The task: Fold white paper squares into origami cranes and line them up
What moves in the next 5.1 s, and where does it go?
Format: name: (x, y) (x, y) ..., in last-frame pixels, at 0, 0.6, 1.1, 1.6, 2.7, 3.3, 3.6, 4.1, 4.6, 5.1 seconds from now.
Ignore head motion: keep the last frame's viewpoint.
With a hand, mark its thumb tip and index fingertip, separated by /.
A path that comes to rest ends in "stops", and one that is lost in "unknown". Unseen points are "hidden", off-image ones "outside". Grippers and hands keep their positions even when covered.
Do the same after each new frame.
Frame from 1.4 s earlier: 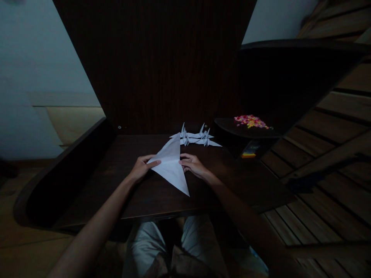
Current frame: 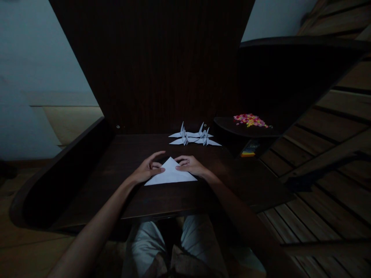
white origami paper sheet: (170, 173) (173, 160) (174, 163) (176, 168) (172, 154) (175, 158) (169, 166) (168, 167) (172, 163) (174, 163)
left hand: (165, 170)/(165, 153) (167, 168)/(167, 161) (166, 164)/(167, 157) (161, 162)/(165, 161) (168, 167)/(167, 166) (170, 171)/(167, 164) (170, 168)/(168, 169) (168, 164)/(168, 168) (169, 167)/(165, 157) (171, 175)/(171, 159)
right hand: (177, 170)/(174, 162) (178, 159)/(177, 157) (175, 163)/(173, 159) (181, 160)/(177, 162) (182, 153)/(183, 153) (183, 152)/(180, 162) (177, 157)/(175, 167) (179, 156)/(176, 166) (181, 154)/(179, 164) (184, 151)/(182, 163)

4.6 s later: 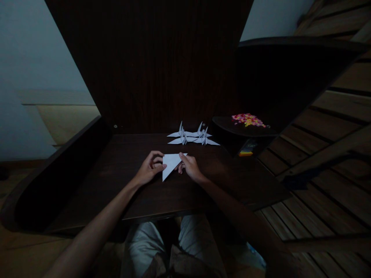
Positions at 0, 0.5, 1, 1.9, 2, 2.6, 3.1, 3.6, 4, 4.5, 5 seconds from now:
white origami paper sheet: (170, 163) (173, 163) (172, 160) (174, 159) (174, 158) (175, 159) (166, 161) (165, 154) (172, 154) (169, 156) (173, 156)
left hand: (167, 167)/(164, 157) (169, 175)/(169, 159) (170, 178)/(168, 155) (173, 181)/(166, 155) (173, 178)/(164, 154) (169, 172)/(167, 166) (160, 168)/(161, 167) (157, 160)/(158, 160) (161, 156)/(164, 153) (165, 161)/(165, 160) (165, 163)/(167, 164)
right hand: (180, 153)/(177, 164) (182, 150)/(180, 163) (174, 159)/(175, 164) (187, 148)/(184, 157) (187, 148)/(184, 156) (176, 161)/(177, 157) (176, 162)/(177, 154) (178, 157)/(181, 154) (178, 149)/(176, 156) (177, 152)/(172, 156) (177, 154)/(175, 155)

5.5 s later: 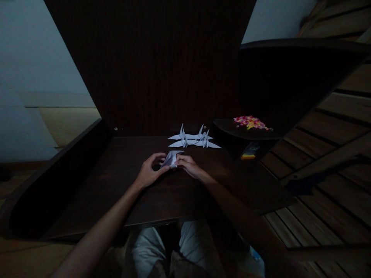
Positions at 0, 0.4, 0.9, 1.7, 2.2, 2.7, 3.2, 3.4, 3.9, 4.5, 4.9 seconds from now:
white origami paper sheet: (171, 159) (164, 159) (166, 162) (171, 171) (166, 171) (168, 151) (167, 157) (166, 158) (166, 161) stops
left hand: (169, 167)/(166, 156) (155, 153)/(153, 155) (155, 153)/(153, 152) (159, 154)/(160, 150) (164, 165)/(160, 149) (150, 153)/(147, 151) (149, 156)/(145, 149) (150, 156)/(145, 148) (150, 156)/(145, 148) (151, 155)/(146, 148) (157, 160)/(155, 154)
right hand: (175, 163)/(178, 165) (178, 164)/(182, 167) (175, 162)/(174, 162) (169, 172)/(172, 173) (169, 169)/(169, 169) (185, 153)/(185, 153) (180, 162)/(179, 161) (180, 166)/(180, 166) (177, 165)/(178, 168) (176, 170)/(176, 165) (177, 170)/(174, 163)

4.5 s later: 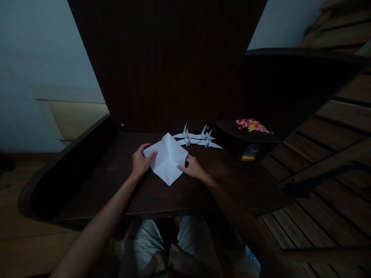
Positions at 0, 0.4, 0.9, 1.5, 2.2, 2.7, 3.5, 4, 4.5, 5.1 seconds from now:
white origami paper sheet: (168, 158) (169, 160) (166, 165) (167, 168) (166, 167) (167, 168) (166, 168) (168, 164) stops
left hand: (156, 151)/(150, 144) (161, 156)/(159, 150) (162, 161)/(164, 161) (162, 176)/(165, 162) (164, 173)/(168, 167) (165, 175)/(168, 167) (168, 170)/(167, 169) (166, 169)/(163, 153) (164, 165)/(158, 148) (161, 160)/(161, 153)
right hand: (178, 167)/(178, 162) (179, 167)/(176, 160) (174, 177)/(170, 166) (174, 171)/(170, 166) (173, 171)/(167, 163) (175, 170)/(167, 168) (171, 174)/(167, 172) (169, 166)/(170, 168) (173, 168)/(172, 156) (172, 168)/(171, 155)

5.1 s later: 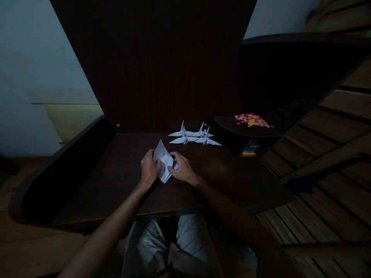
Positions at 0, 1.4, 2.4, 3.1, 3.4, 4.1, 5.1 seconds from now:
left hand: (158, 160)/(158, 153) (160, 170)/(165, 158) (165, 165)/(168, 162) (165, 172)/(168, 153) (160, 166)/(164, 152) (153, 161)/(161, 159) (161, 161)/(163, 154)
right hand: (169, 167)/(168, 154) (172, 171)/(168, 161) (176, 163)/(174, 162) (172, 162)/(170, 161) (166, 171)/(170, 161) (168, 174)/(168, 159) (168, 176)/(166, 154)

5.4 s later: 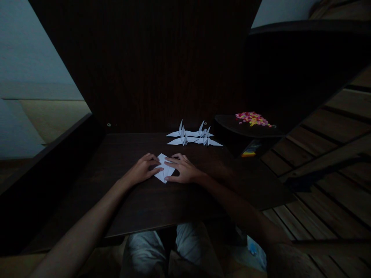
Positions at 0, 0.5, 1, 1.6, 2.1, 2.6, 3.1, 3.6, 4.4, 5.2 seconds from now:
left hand: (162, 170)/(163, 166) (162, 176)/(166, 167) (164, 178)/(165, 171) (163, 172)/(166, 171) (162, 168)/(166, 164) (162, 169)/(166, 163) (163, 166)/(165, 166) (160, 158)/(164, 159) (160, 167)/(169, 159) (163, 174)/(164, 170)
right hand: (166, 181)/(163, 163) (171, 172)/(165, 163) (170, 174)/(166, 167) (170, 172)/(169, 169) (168, 168)/(167, 164) (169, 169)/(168, 162) (169, 166)/(170, 155) (169, 164)/(170, 156) (173, 162)/(169, 155) (170, 175)/(167, 165)

